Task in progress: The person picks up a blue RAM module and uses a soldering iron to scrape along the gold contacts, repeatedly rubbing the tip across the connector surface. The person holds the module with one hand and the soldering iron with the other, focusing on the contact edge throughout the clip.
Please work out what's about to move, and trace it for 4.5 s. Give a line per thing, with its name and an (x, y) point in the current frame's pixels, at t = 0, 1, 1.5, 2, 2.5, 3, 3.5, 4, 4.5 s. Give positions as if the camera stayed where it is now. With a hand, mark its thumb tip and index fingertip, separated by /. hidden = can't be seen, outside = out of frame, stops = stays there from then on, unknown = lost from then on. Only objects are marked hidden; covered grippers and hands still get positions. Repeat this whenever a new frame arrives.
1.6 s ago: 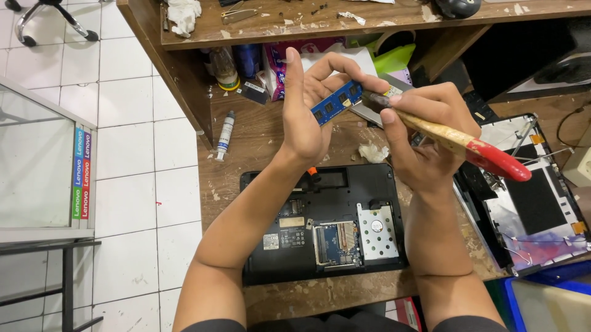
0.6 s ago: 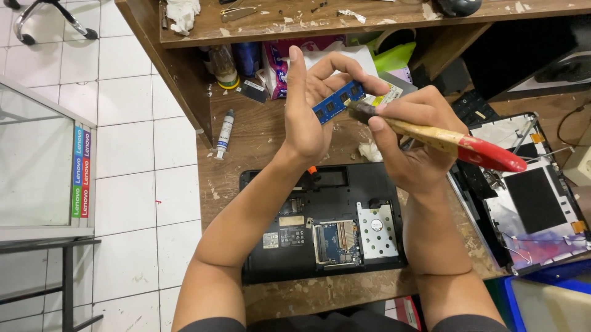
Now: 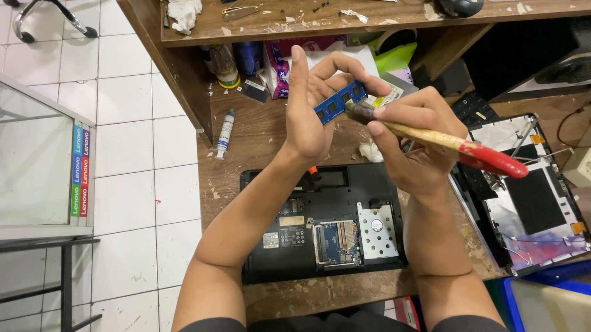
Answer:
wooden brush with red-tipped handle: (436, 139) (419, 147) (414, 149) (419, 155) (420, 152) (438, 145) (426, 137) (450, 143) (438, 138)
left hand: (295, 50)/(365, 84) (297, 52)/(366, 85) (300, 53)/(367, 88) (301, 55)/(372, 91) (295, 56)/(369, 93) (298, 54)/(370, 96) (299, 52)/(368, 92) stops
right hand: (371, 120)/(382, 113) (359, 129)/(367, 121) (353, 134)/(361, 124) (355, 138)/(363, 131) (363, 125)/(369, 121) (378, 121)/(385, 115) (379, 111)/(385, 112) (392, 112)/(400, 108) (385, 111)/(393, 107)

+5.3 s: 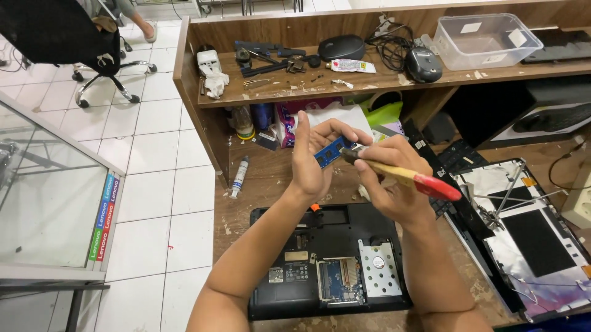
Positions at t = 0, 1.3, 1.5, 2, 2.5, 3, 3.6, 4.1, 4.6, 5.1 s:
blue RAM module: (333, 151) (333, 163) (324, 161) (316, 157) (320, 158) (324, 159) (329, 161) stops
wooden brush with red-tipped handle: (399, 173) (434, 174) (423, 190) (405, 204) (406, 206) (399, 208) (401, 213) (396, 221) (382, 225) (394, 229)
left hand: (296, 114)/(357, 141) (290, 124)/(352, 131) (287, 119)/(343, 135) (283, 110)/(342, 130) (286, 113)/(357, 134) (288, 114)/(360, 135) (297, 116)/(366, 138) stops
right hand: (356, 157)/(359, 157) (370, 164)/(380, 155) (363, 178)/(374, 169) (363, 183)/(362, 180) (367, 184)/(365, 180) (358, 188)/(356, 182) (360, 191)/(359, 185) (351, 198)/(351, 193) (343, 206)/(336, 200) (353, 201)/(350, 198)

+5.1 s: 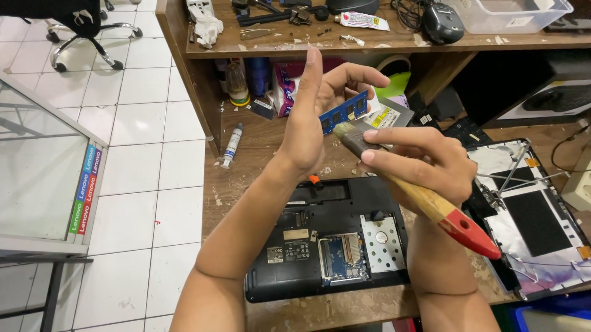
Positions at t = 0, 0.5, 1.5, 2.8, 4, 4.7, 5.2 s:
wooden brush with red-tipped handle: (416, 192) (405, 191) (406, 194) (421, 192) (449, 186) (438, 169) (459, 173)
left hand: (311, 53)/(384, 88) (310, 56)/(381, 87) (311, 57)/(379, 88) (314, 58)/(382, 88) (300, 71)/(392, 93) (291, 68)/(380, 88) (299, 70)/(388, 95)
right hand: (368, 160)/(365, 157) (353, 165)/(350, 161) (365, 170)/(350, 164) (361, 164)/(364, 157) (385, 163)/(398, 150) (366, 145)/(375, 139) (388, 147)/(401, 137)

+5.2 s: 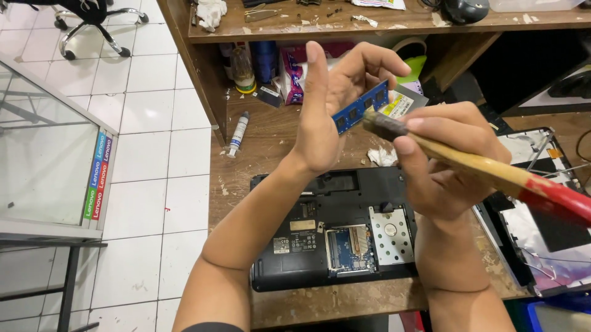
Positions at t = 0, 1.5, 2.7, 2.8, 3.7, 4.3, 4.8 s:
wooden brush with red-tipped handle: (480, 166) (485, 138) (488, 131) (467, 120) (460, 124) (456, 125) (473, 127)
left hand: (306, 52)/(404, 80) (316, 48)/(401, 73) (315, 40)/(405, 59) stops
right hand: (402, 137)/(416, 126) (410, 105)/(425, 99) (418, 101)/(430, 97) (401, 107)/(407, 107) (395, 109)/(403, 104) (393, 110)/(399, 115) (403, 102)/(411, 99)

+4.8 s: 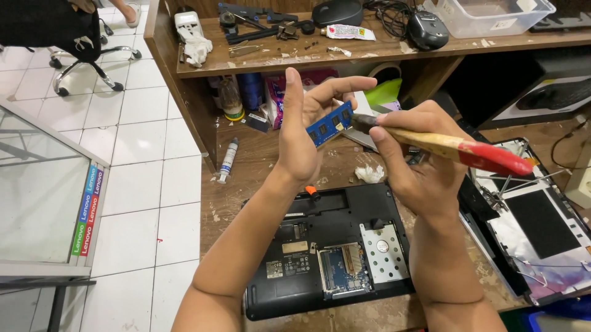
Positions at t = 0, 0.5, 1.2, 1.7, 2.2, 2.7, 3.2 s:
wooden brush with red-tipped handle: (440, 144) (451, 145) (458, 143) (466, 151) (448, 148) (441, 153) (436, 164)
right hand: (374, 125)/(382, 122) (379, 131)/(389, 125) (388, 125)/(400, 119) (388, 134)/(402, 127) (379, 136)/(386, 138) (372, 141)/(379, 141) (367, 145)/(375, 135)

